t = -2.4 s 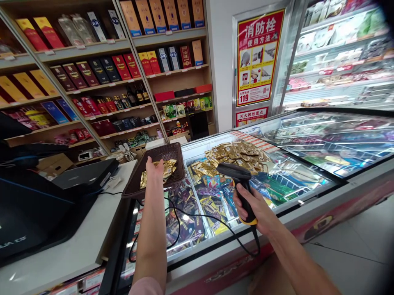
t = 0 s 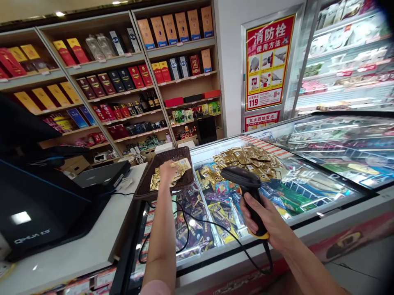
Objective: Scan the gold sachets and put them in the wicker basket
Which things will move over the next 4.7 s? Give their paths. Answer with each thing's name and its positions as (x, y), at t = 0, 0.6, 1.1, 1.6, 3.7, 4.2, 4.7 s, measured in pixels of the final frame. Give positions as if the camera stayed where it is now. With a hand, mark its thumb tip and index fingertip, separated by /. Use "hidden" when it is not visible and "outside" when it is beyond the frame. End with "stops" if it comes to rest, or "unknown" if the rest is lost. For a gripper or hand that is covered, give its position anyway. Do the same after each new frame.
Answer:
black and yellow barcode scanner: (247, 190) (255, 187) (260, 187) (265, 189) (295, 190) (281, 190) (238, 179)
gold sachet: hidden hidden hidden hidden (226, 153) (222, 163) (196, 158)
left hand: (180, 166)/(176, 163) (217, 175)/(209, 168) (217, 183)/(210, 180) (213, 173)/(210, 168) (239, 157)/(228, 154) (222, 168)/(219, 159) (193, 164)/(193, 159)
right hand: (244, 195)/(247, 206) (251, 190)/(254, 200) (256, 191)/(258, 201) (260, 193)/(263, 207) (291, 192)/(288, 201) (277, 193)/(273, 199) (235, 183)/(238, 191)

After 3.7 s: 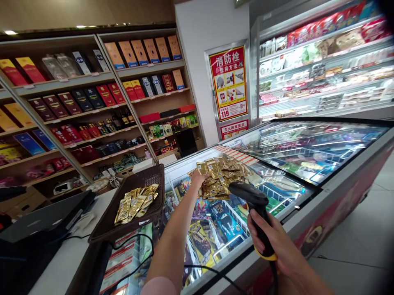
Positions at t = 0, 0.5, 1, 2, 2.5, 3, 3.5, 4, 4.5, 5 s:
black and yellow barcode scanner: (254, 207) (241, 211) (201, 205) (180, 188) (200, 171) (200, 172) (201, 173) (202, 170) (197, 174) (192, 177)
gold sachet: (201, 170) (197, 181) (166, 182) (157, 181) hidden hidden hidden hidden hidden hidden
gold sachet: hidden hidden hidden hidden hidden hidden hidden (192, 196) (190, 190) (162, 176)
left hand: (212, 172)/(203, 170) (196, 187)/(193, 177) (161, 190)/(163, 183) (152, 188)/(154, 183) (155, 185)/(151, 179) (195, 200)/(193, 193) (114, 292)/(136, 264) (186, 193)/(185, 193) (194, 199)/(190, 192) (162, 183)/(157, 181)
right hand: (249, 211)/(251, 220) (236, 216)/(237, 220) (195, 211)/(202, 218) (176, 195)/(181, 199) (198, 171)/(198, 177) (199, 171)/(198, 178) (201, 171)/(198, 177) (202, 170)/(198, 175) (197, 173)/(196, 180) (188, 183)/(192, 186)

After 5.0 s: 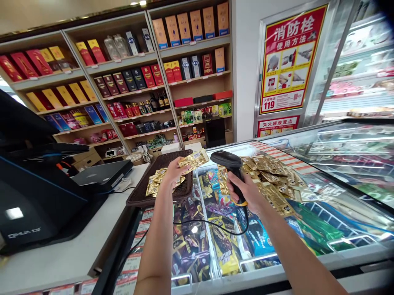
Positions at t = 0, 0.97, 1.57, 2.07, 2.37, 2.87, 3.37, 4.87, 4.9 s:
black and yellow barcode scanner: (231, 169) (261, 159) (258, 159) (252, 160) (243, 166) (233, 171) (231, 173) (248, 166) (253, 164)
gold sachet: hidden hidden hidden (218, 173) (201, 164) (196, 164) (198, 165) (166, 170) (165, 171)
left hand: (193, 166)/(187, 164) (177, 164)/(166, 158) (239, 202)/(236, 181) (217, 179)/(213, 173) (199, 169)/(197, 168) (194, 169)/(192, 167) (194, 169)/(193, 166) (165, 172)/(161, 169) (164, 173)/(159, 169)
right hand: (227, 174)/(228, 178) (269, 158)/(251, 161) (265, 157)/(249, 162) (259, 159)/(245, 164) (246, 165)/(238, 173) (232, 173)/(235, 186) (230, 176)/(233, 187) (255, 164)/(241, 170) (260, 162)/(244, 167)

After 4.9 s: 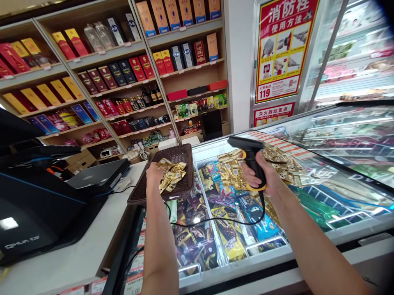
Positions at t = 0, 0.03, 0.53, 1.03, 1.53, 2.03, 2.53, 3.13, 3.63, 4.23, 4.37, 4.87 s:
black and yellow barcode scanner: (249, 155) (254, 152) (263, 148) (257, 149) (236, 161) (229, 166) (230, 166) (315, 180) (347, 203) (253, 189) (246, 187) (245, 190)
gold sachet: hidden hidden hidden (228, 173) (194, 155) (196, 155) (180, 158) hidden hidden hidden hidden hidden
gold sachet: hidden hidden hidden hidden hidden hidden hidden hidden (258, 190) (206, 153) (205, 153) (203, 152)
left hand: (164, 168)/(160, 165) (163, 169)/(157, 165) (242, 179)/(233, 179) (227, 177)/(221, 173) (192, 162)/(191, 161) (191, 162)/(191, 161) (176, 165)/(178, 163) (240, 173)/(237, 174) (269, 203)/(253, 187) (195, 150)/(201, 151) (193, 150)/(201, 151) (190, 149)/(197, 150)
right hand: (257, 153)/(243, 160) (262, 150)/(245, 157) (273, 145)/(254, 151) (267, 147)/(252, 159) (237, 164)/(237, 174) (227, 173)/(229, 178) (229, 171)/(231, 178) (313, 174)/(299, 182) (351, 202)/(329, 207) (249, 195)/(251, 209) (241, 194)/(243, 206) (240, 196)/(242, 208)

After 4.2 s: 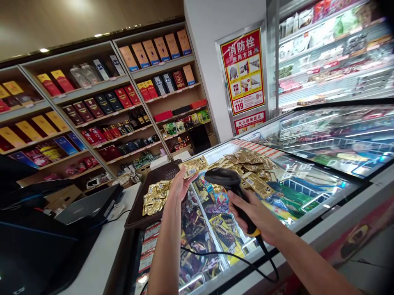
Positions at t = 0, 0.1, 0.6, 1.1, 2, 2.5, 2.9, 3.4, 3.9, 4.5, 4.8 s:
black and yellow barcode scanner: (230, 188) (224, 188) (224, 190) (244, 193) (274, 194) (258, 200) (253, 201) (248, 202) (255, 205) (284, 200) (283, 199)
gold sachet: hidden hidden hidden hidden (218, 188) (209, 190) (208, 176) (210, 179) hidden hidden hidden
right hand: (226, 193)/(232, 205) (220, 193)/(226, 204) (220, 195)/(226, 206) (243, 194)/(249, 211) (272, 193)/(275, 210) (255, 204)/(263, 220) (249, 207)/(254, 220) (244, 212)/(251, 222) (250, 212)/(256, 220) (279, 205)/(283, 218) (280, 203)/(283, 217)

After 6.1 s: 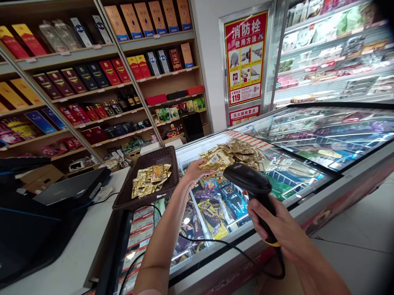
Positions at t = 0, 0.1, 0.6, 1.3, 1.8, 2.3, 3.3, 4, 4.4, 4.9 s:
black and yellow barcode scanner: (254, 191) (256, 193) (247, 194) (277, 193) (252, 197) (224, 192) (258, 198) (324, 194) (280, 195) (245, 191)
gold sachet: hidden hidden hidden (201, 159) (192, 159) (191, 162) hidden hidden hidden hidden
gold sachet: hidden hidden hidden hidden hidden hidden hidden (225, 161) (204, 163) (200, 167)
left hand: (216, 171)/(213, 165) (208, 169)/(205, 165) (163, 161)/(157, 155) (205, 165)/(198, 161) (192, 165)/(190, 164) (191, 169)/(188, 169) (149, 162)/(135, 156) (232, 169)/(223, 167) (210, 170)/(206, 164) (202, 176)/(199, 167)
right hand: (250, 200)/(254, 208) (250, 201)/(255, 211) (241, 199)/(249, 211) (272, 196)/(275, 209) (245, 205)/(251, 216) (218, 201)/(224, 204) (253, 207)/(259, 215) (317, 198)/(312, 209) (275, 202)/(278, 212) (239, 201)/(238, 201)

